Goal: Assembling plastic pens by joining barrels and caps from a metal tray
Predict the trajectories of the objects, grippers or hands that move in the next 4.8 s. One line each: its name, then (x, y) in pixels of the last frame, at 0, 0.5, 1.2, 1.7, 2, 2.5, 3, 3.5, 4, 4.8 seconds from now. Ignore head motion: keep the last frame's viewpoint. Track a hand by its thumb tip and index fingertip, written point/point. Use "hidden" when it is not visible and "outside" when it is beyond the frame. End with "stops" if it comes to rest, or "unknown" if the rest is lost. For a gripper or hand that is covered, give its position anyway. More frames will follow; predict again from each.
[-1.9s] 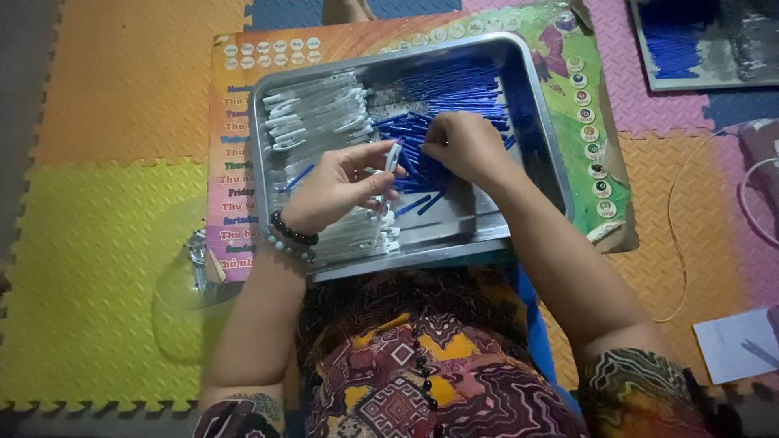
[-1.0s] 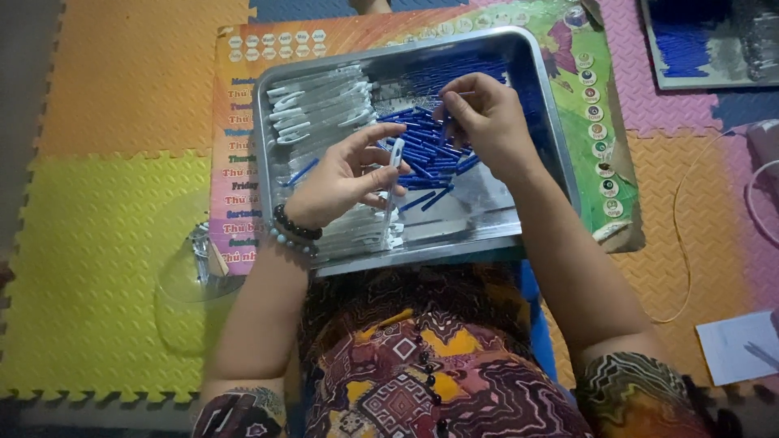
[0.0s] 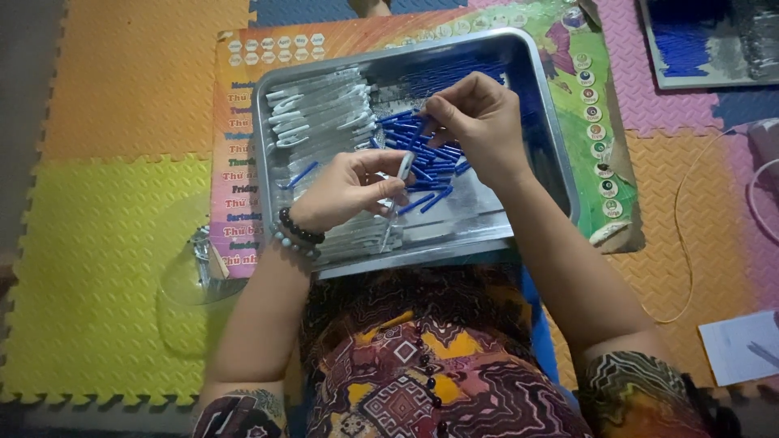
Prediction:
clear pen barrel with white clip: (394, 195) (394, 195) (389, 185) (388, 183) (388, 186) (390, 184) (391, 187) (395, 161) (395, 167) (398, 168)
blue pen plunger cap: (425, 129) (420, 135) (412, 143) (408, 149) (406, 152) (409, 152) (409, 154) (425, 125) (425, 133) (430, 135)
left hand: (401, 187)/(412, 161) (399, 186)/(411, 159) (395, 175)/(403, 152) (394, 172)/(402, 152) (395, 174)/(404, 154) (397, 175)/(406, 158) (398, 176)/(408, 159) (387, 171)/(395, 156) (393, 179)/(398, 161) (394, 182)/(402, 165)
right hand: (430, 104)/(441, 104) (427, 111)/(437, 111) (419, 129)/(420, 124) (411, 140)/(413, 139) (411, 142)/(415, 145) (410, 144)/(415, 146) (411, 142)/(415, 147) (431, 115)/(429, 119) (429, 117)/(433, 133) (431, 110)/(435, 142)

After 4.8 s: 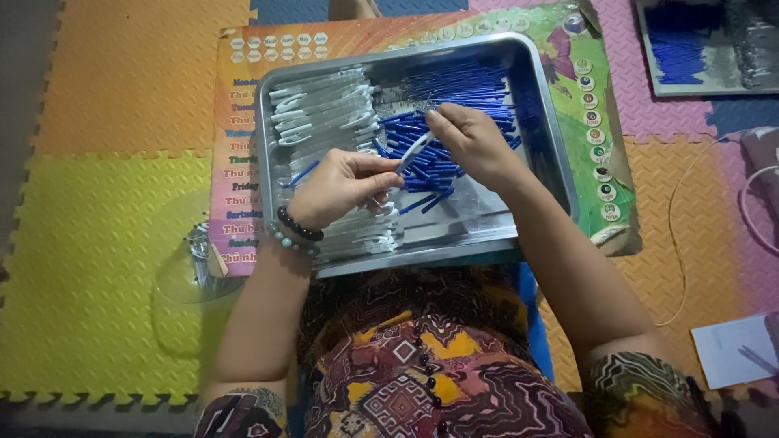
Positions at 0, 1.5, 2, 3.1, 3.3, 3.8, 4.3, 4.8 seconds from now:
left hand: (393, 180)/(402, 163) (177, 247)/(161, 230) (306, 182)/(315, 176) (386, 153)/(387, 130) (383, 159)/(388, 137) (387, 174)/(398, 147) (387, 165)/(393, 138) (378, 164)/(384, 136)
right hand: (431, 108)/(435, 140) (464, 112)/(462, 117) (454, 119)/(459, 121) (452, 122)/(452, 120) (454, 109)/(457, 109) (417, 117)/(418, 103) (437, 102)/(436, 98) (451, 129)/(448, 125)

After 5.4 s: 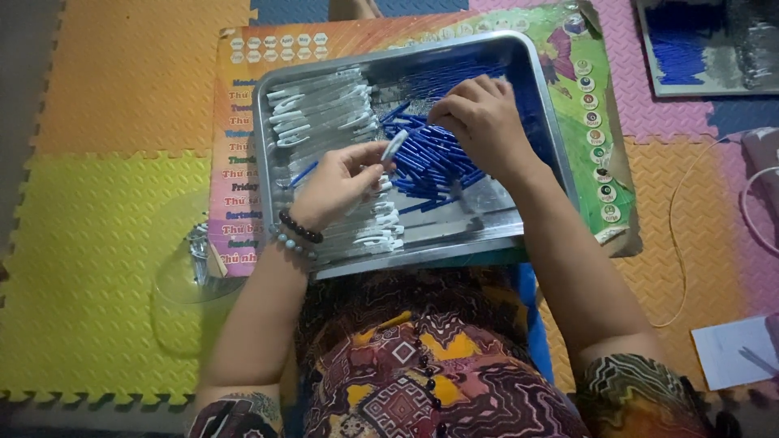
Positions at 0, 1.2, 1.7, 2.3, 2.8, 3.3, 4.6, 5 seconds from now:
clear pen barrel with white clip: (380, 164) (373, 149) (373, 150) (389, 165) stops
left hand: (379, 173)/(393, 147) (372, 157)/(380, 129) (374, 157)/(381, 132) (390, 177)/(400, 148) (391, 176)/(402, 149) (391, 176)/(403, 151) (392, 177)/(399, 153) (393, 171)/(399, 149)
right hand: (434, 117)/(435, 119) (427, 136)/(431, 139) (427, 177)/(423, 168) (438, 104)/(446, 85) (436, 107)/(440, 87) (435, 112)/(439, 103) (423, 129)/(421, 132) (431, 117)/(424, 115)

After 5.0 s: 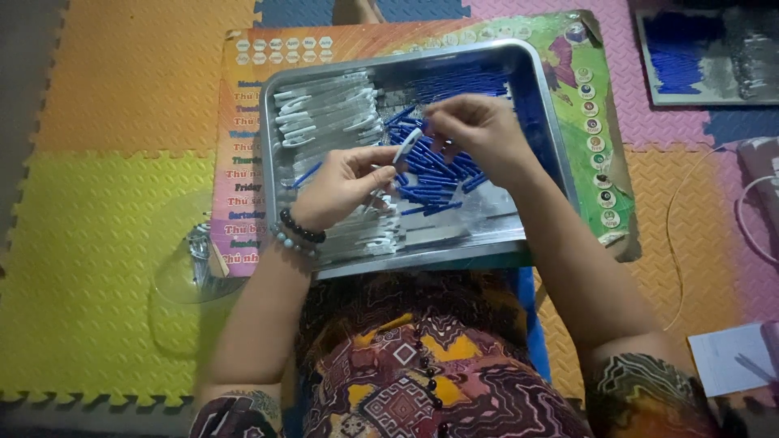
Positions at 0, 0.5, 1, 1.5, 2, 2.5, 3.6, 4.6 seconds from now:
clear pen barrel with white clip: (392, 167) (176, 179) hidden hidden hidden hidden hidden hidden
clear pen barrel with white clip: hidden hidden hidden hidden hidden (354, 161) (370, 164) (374, 153)
thin blue ink refill: hidden hidden hidden hidden (448, 101) (440, 116) hidden (447, 102)
left hand: (396, 170)/(402, 149) (186, 192)/(176, 176) (170, 189)/(163, 170) (337, 184)/(339, 168) (341, 187)/(339, 181) (370, 157)/(375, 141) (375, 170)/(380, 151) (379, 155)/(377, 133)
right hand: (435, 117)/(427, 116) (454, 121)/(450, 120) (446, 124)/(446, 123) (441, 129)/(447, 122) (450, 99)/(442, 89) (432, 124)/(423, 114) (427, 130)/(412, 124) (443, 112)/(436, 113)

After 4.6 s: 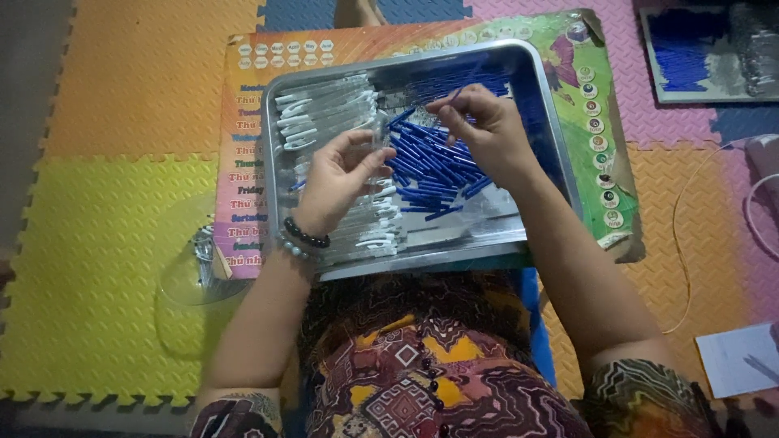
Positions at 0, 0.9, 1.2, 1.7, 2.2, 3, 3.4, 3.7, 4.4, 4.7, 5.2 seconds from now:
clear pen barrel with white clip: (375, 152) (389, 165) (316, 117) (251, 115) (265, 115) (231, 122) (232, 120) (231, 116) (290, 117) (329, 119) (363, 135)
blue pen plunger cap: (299, 186) (299, 186) (303, 182) (306, 178) (309, 175) (317, 179) (321, 181) (324, 182) (336, 173) hidden hidden
thin blue ink refill: (448, 101) (427, 114) hidden hidden hidden hidden hidden hidden hidden hidden hidden
clear pen barrel with white clip: hidden hidden hidden hidden hidden hidden hidden (385, 139) (408, 129) (464, 121) (452, 128)
left hand: (381, 154)/(378, 133) (399, 169)/(403, 146) (321, 118)/(315, 98) (247, 108)/(231, 92) (267, 111)/(253, 92) (226, 114)/(212, 102) (229, 113)/(214, 102) (230, 111)/(218, 98) (293, 115)/(287, 97) (336, 122)/(329, 103) (364, 159)/(366, 134)
right hand: (444, 111)/(437, 111) (422, 133)/(409, 95) (411, 142)/(399, 138) (311, 187)/(313, 178) (323, 169)/(325, 164) (317, 166)/(309, 163) (308, 183)/(299, 169) (334, 169)/(332, 171) (347, 167)/(345, 162) (407, 134)/(399, 132) (615, 319)/(601, 366)

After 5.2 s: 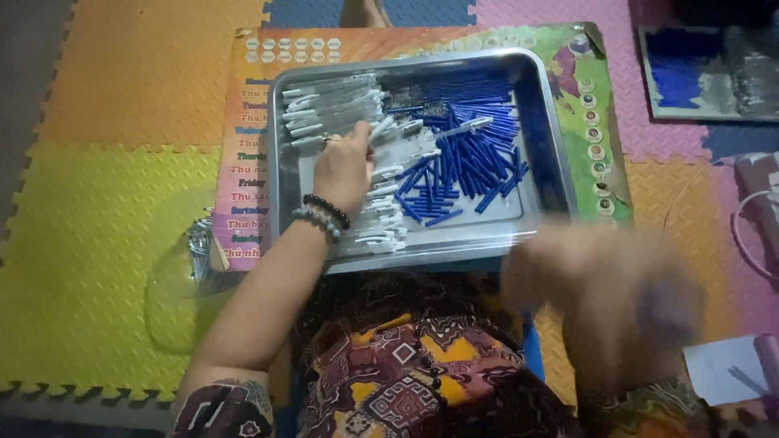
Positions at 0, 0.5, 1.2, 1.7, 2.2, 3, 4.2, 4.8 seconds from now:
clear pen barrel with white clip: (365, 136) (374, 125) (400, 137) (392, 145) (396, 147) (414, 156) (414, 143) (416, 143)
left hand: (365, 161)/(369, 136) (389, 129)/(390, 123) (399, 131)/(418, 120) (387, 140)/(402, 121) (394, 152)/(406, 132) (413, 163)/(421, 147) (404, 161)/(411, 146) (406, 161)/(412, 145)
right hand: (611, 314)/(596, 360) (555, 399)/(576, 415) (476, 344)/(476, 329) (458, 117)/(446, 104) (448, 109)/(445, 107) (456, 102)/(455, 88) (454, 99)/(449, 100) (452, 102)/(452, 107)

